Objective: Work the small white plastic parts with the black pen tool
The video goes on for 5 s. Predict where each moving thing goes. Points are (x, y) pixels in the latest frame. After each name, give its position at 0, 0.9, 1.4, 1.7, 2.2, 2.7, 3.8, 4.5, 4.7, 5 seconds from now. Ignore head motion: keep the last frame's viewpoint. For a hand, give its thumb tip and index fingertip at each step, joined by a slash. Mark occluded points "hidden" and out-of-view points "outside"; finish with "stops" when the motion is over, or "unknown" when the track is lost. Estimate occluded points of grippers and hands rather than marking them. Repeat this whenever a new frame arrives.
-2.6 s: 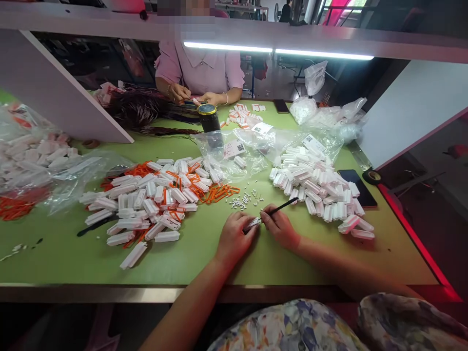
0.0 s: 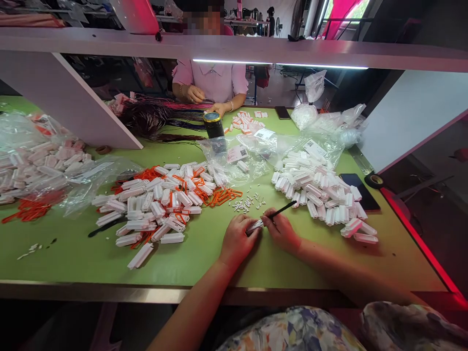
black pen tool: (280, 211) (264, 220) (277, 210) (277, 211) (278, 209) (274, 212) (274, 214) (270, 219) (264, 220) (275, 213)
right hand: (262, 218)/(264, 223) (256, 222)/(257, 228) (261, 218)/(262, 223) (260, 219)/(261, 224) (261, 218)/(262, 223) (259, 220)/(261, 226) (258, 222)/(259, 227) (257, 224)/(257, 228) (254, 224)/(255, 229) (258, 221)/(259, 226)

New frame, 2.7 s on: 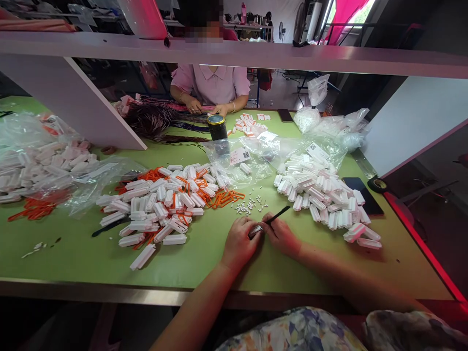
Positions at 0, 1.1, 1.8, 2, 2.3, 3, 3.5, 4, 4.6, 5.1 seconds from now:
black pen tool: (276, 215) (276, 217) (272, 222) (266, 224) (277, 216) (279, 217) (276, 219) (258, 215) (273, 216) (258, 218)
right hand: (261, 224)/(262, 230) (260, 225)/(261, 231) (259, 227)/(259, 232) (256, 227)/(257, 232) (260, 224)/(261, 230) (261, 225)/(262, 230) (259, 226)/(261, 232) (253, 227)/(253, 230) (258, 224)/(259, 229) (252, 226)/(253, 230)

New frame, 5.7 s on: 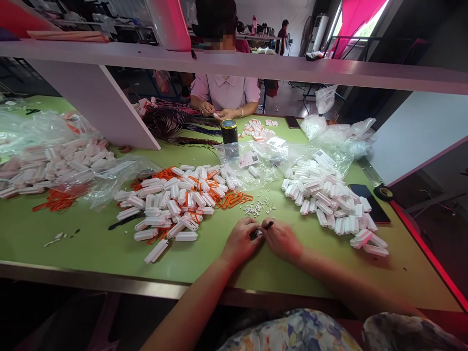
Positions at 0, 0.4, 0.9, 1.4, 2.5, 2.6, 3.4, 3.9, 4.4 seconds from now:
black pen tool: (268, 225) (280, 218) (267, 222) (274, 222) (286, 222) (286, 222) (283, 225) (271, 220) (276, 225)

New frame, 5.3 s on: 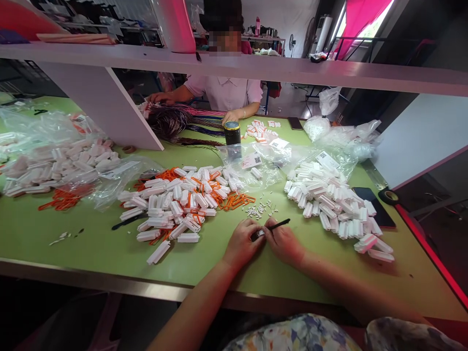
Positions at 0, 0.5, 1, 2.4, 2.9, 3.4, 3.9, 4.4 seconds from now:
black pen tool: (278, 225) (285, 222) (280, 225) (276, 226) (280, 225) (265, 231) (283, 224) (269, 230)

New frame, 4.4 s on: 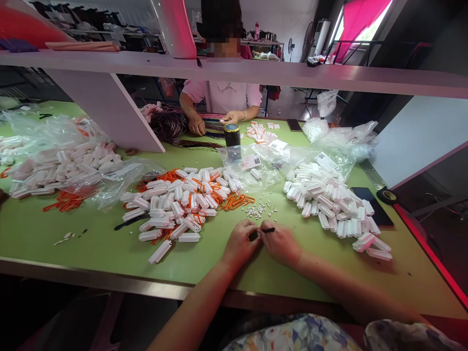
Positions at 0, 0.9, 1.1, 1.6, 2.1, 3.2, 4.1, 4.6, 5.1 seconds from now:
black pen tool: (268, 230) (270, 226) (265, 226) (279, 225) (264, 223) (262, 226) (289, 229) (284, 232) (282, 229)

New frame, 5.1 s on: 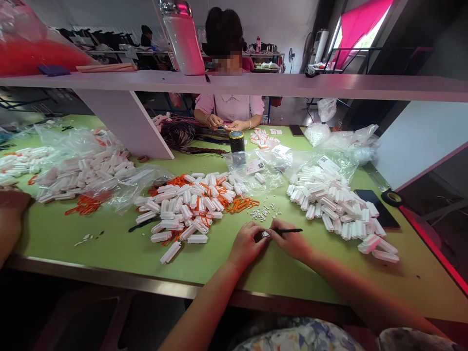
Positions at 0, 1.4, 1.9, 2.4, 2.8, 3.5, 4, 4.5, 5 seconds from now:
black pen tool: (287, 231) (326, 203) (388, 305) (327, 281) (311, 275) (308, 216) (298, 227) (286, 234) (295, 228)
small white plastic part: hidden hidden (232, 210) (260, 242) (253, 250) (269, 240) stops
left hand: (268, 236)/(268, 235) (217, 203)/(213, 194) (231, 212)/(228, 199) (262, 242)/(257, 232) (252, 252)/(250, 249) (268, 244)/(268, 241) stops
right hand: (268, 230)/(272, 236) (326, 190)/(323, 185) (341, 281)/(316, 273) outside/(289, 328) (298, 258)/(286, 258) (297, 214)/(289, 219) (280, 232)/(280, 238) (276, 236)/(275, 242) (279, 233)/(279, 239)

